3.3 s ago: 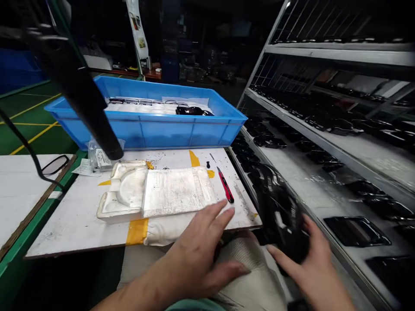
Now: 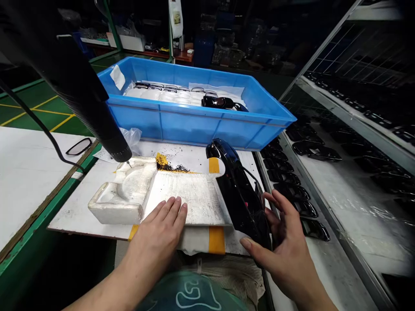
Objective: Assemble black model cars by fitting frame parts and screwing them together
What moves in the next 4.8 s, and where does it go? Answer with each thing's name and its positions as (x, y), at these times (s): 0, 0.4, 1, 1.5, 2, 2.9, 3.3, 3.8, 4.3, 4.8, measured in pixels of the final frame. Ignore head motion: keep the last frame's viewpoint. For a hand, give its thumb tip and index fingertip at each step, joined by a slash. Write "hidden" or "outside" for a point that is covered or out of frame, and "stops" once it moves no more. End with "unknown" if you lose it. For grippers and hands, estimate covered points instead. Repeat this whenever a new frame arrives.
black model car body shell: (240, 192) (230, 196) (197, 208) stops
white foam tray with flat pad: (161, 196) (163, 212) (152, 199) stops
left hand: (168, 229)/(186, 209) (182, 248)/(186, 227) (197, 267)/(185, 214) (206, 283)/(189, 224) (204, 279)/(189, 224) (201, 268)/(190, 222) (207, 270)/(191, 222) unknown
right hand: (245, 231)/(273, 193) (233, 230)/(256, 193) (206, 244)/(214, 212) (201, 242)/(211, 209) (200, 236)/(209, 209) (195, 244)/(209, 208) stops

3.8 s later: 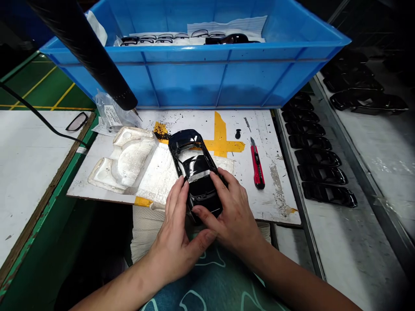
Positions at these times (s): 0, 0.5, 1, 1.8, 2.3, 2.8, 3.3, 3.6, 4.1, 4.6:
black model car body shell: (196, 172) (197, 172) (198, 172) (200, 172) (208, 173) (212, 171) (230, 170) (220, 171) (214, 175) (204, 184)
right hand: (197, 206)/(211, 173) (197, 205)/(212, 173) (197, 206)/(212, 174) (197, 206)/(211, 175) (199, 204)/(211, 173) (206, 205)/(211, 174) (211, 203)/(213, 174) (202, 205)/(211, 174) stops

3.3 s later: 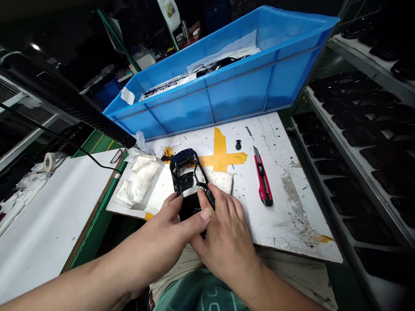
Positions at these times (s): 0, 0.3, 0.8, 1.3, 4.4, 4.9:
black model car body shell: (191, 184) (193, 186) (191, 189) (189, 197) hidden (173, 182)
left hand: (209, 205)/(201, 191) (200, 228)/(180, 200) (191, 234)/(184, 197) (175, 220)/(170, 191) unknown
right hand: (196, 219)/(199, 190) (189, 221)/(199, 189) (183, 223)/(199, 189) (189, 222)/(200, 191) (173, 39)/(180, 42) (165, 198)/(157, 183)

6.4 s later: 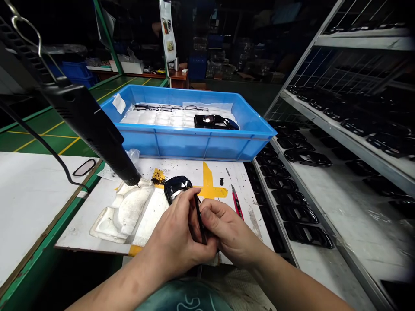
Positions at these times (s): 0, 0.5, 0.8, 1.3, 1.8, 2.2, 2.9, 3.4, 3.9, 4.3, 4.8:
black-framed tinted window part: (197, 219) (192, 224) (194, 261) (185, 234) (189, 240) (189, 248) (187, 249) (185, 253) stops
red utility knife: (237, 204) (237, 204) (237, 204) (237, 203) (233, 230) (212, 217) (207, 222) (209, 240) (206, 237) (205, 241) (201, 230)
left hand: (207, 233)/(199, 189) (191, 242)/(183, 194) (203, 301)/(212, 240) (194, 259)/(202, 210) (204, 258)/(198, 207) (208, 269)/(205, 211) (198, 265)/(202, 216) (191, 268)/(202, 220) (185, 273)/(201, 223) (185, 269)/(198, 223) (189, 272)/(196, 224)
right hand: (203, 204)/(204, 227) (208, 225)/(206, 229) (214, 254)/(209, 246) (233, 204)/(239, 198) (228, 230)/(217, 219) (200, 250)/(214, 227) (191, 256)/(221, 233) (191, 262)/(220, 237) (188, 266)/(218, 239) (187, 260)/(214, 238) (184, 260)/(210, 237)

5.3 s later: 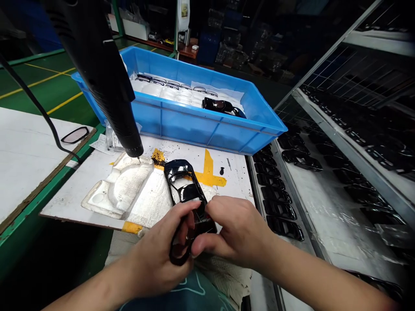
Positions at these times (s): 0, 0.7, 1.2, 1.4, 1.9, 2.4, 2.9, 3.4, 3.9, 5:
black-framed tinted window part: (184, 237) (192, 225) (192, 225) (193, 226) (193, 228) (194, 231) (198, 211) (195, 219) (195, 221) (192, 230)
red utility knife: (214, 216) (220, 218) (214, 227) (218, 221) (210, 239) (211, 241) (217, 225) (215, 210) (207, 241) (211, 239)
left hand: (189, 248)/(198, 205) (210, 233)/(205, 219) (209, 225)/(204, 219) (210, 225)/(204, 219) (208, 230)/(204, 222) (209, 231)/(206, 220) (198, 227)/(205, 182) (205, 236)/(209, 186) (208, 247)/(212, 193) (207, 254)/(211, 200)
right hand: (192, 239)/(211, 231) (204, 269)/(222, 220) (198, 243)/(218, 232) (197, 244)/(219, 229) (198, 251)/(218, 236) (200, 253)/(216, 236) (200, 230)/(221, 244) (201, 250)/(216, 221) (195, 260)/(218, 233) (191, 277)/(216, 237)

